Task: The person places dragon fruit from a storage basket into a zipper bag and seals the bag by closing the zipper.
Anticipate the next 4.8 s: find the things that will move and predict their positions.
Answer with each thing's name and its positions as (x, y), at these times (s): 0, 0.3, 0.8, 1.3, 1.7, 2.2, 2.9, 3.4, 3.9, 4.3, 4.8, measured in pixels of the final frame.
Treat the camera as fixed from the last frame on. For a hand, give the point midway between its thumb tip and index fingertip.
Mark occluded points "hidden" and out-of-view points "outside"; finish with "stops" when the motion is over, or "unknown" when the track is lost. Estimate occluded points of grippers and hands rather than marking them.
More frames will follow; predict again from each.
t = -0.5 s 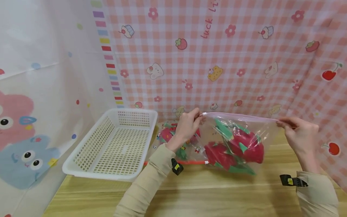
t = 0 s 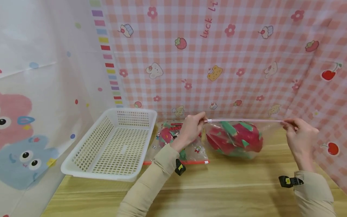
clear pink-zipper bag of dragon fruit: (237, 138) (241, 145) (239, 146) (236, 144) (235, 150) (234, 158) stops
left hand: (204, 121) (207, 138) (207, 144) (203, 141) (204, 158) (202, 174) (201, 177) (201, 177) (199, 178) stops
right hand: (279, 119) (282, 135) (269, 135) (270, 138) (276, 155) (275, 171) (211, 181) (207, 180) (215, 181) (248, 174) (264, 172)

